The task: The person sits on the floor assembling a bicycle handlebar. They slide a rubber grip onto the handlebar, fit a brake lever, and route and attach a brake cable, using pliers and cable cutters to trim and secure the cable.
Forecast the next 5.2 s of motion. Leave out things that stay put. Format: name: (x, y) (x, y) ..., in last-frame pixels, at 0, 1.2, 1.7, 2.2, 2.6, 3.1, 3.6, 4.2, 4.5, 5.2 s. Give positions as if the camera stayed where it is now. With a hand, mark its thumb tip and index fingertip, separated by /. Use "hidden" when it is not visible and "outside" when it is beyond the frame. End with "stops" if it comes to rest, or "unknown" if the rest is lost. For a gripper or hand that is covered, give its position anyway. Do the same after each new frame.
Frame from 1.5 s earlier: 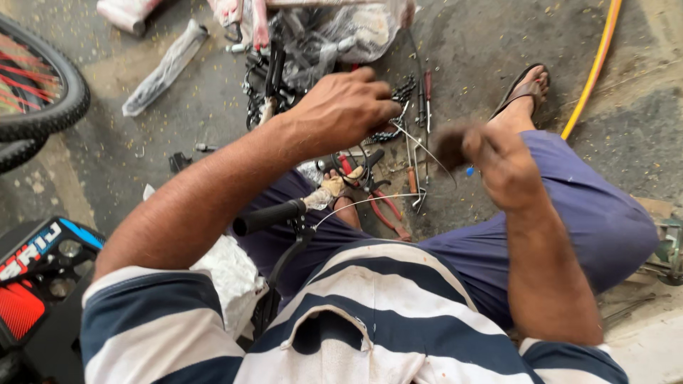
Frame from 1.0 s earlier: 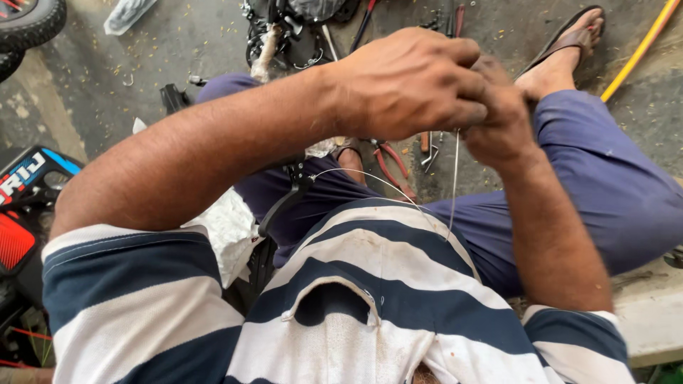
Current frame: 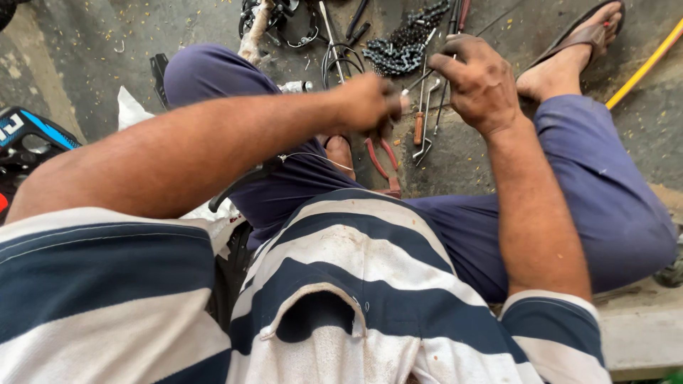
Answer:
brake cable with black housing: (422, 80) (326, 137) (367, 135) (407, 93) (438, 98) (439, 129) (444, 138) (435, 75) (407, 73) (345, 70)
left hand: (402, 119)/(389, 133) (271, 123)/(237, 88) (287, 125)/(263, 68) (386, 115)/(393, 93) (381, 116)/(399, 96) (399, 141)/(398, 130) (389, 180)/(417, 158) (412, 130)/(436, 113) (390, 64)/(374, 58) (366, 42)/(343, 45)
right hand: (464, 62)/(446, 56) (328, 144)/(320, 135) (372, 141)/(370, 135) (423, 93)/(428, 74) (513, 45)/(558, 47) (480, 71)/(496, 41) (478, 46)/(500, 18) (423, 77)/(429, 51) (415, 69)/(429, 56) (353, 114)/(340, 101)

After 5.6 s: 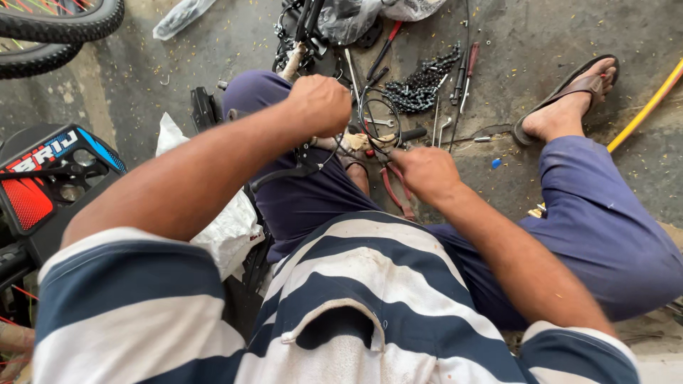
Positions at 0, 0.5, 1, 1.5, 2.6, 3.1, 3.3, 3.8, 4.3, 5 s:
handlebar with black grips and brake levers: (350, 141) (350, 141) (365, 145) (347, 134) (357, 126) (281, 133) (256, 135) (205, 140) (228, 139) (201, 70)
brake cable with black housing: (363, 130) (373, 119) (373, 132) (361, 125) (338, 122) hidden hidden hidden hidden (167, 63)
thin dark wire with small black end piece: hidden hidden hidden hidden hidden hidden (313, 346) (316, 237) (319, 151) (416, 289)
left hand: (333, 119)/(330, 116) (356, 154)/(368, 136) (358, 141)/(356, 132) (358, 127)/(354, 113) (305, 116)/(303, 117) (233, 128)/(224, 122) unknown
right hand: (394, 167)/(389, 159) (342, 147)/(344, 123) (355, 151)/(369, 132) (346, 146)/(340, 134) (464, 175)/(456, 150) (460, 280)/(435, 249) (384, 340)/(347, 310) (326, 275)/(317, 256) (348, 168)/(322, 170) outside

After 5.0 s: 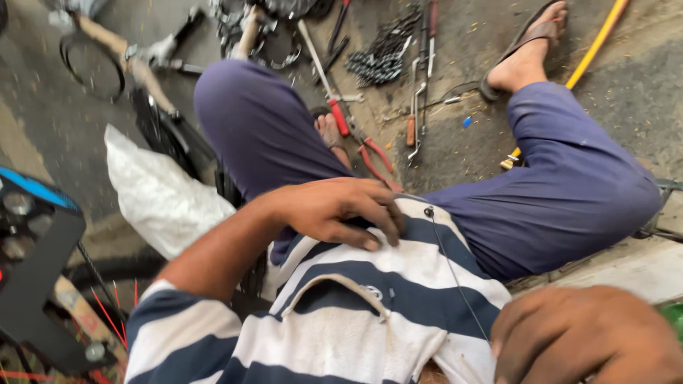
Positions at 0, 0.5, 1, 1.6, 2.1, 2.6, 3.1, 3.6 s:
thin dark wire with small black end piece: (457, 279) (475, 282) (476, 276) (500, 327) (505, 329) (474, 264) (510, 357) (468, 321)
left hand: (377, 257)/(396, 252) (386, 229)/(392, 219) (387, 231)/(404, 223) (406, 246)/(417, 226) (400, 238)/(417, 230) (402, 230)/(420, 223) (400, 228)/(410, 224) (402, 228)/(408, 220)
right hand: outside/(545, 373) outside/(597, 382) outside/(588, 367) (479, 242)/(479, 224) (486, 247)/(487, 224) (473, 260)/(460, 240) (467, 260)/(460, 251) (432, 228)/(423, 214)

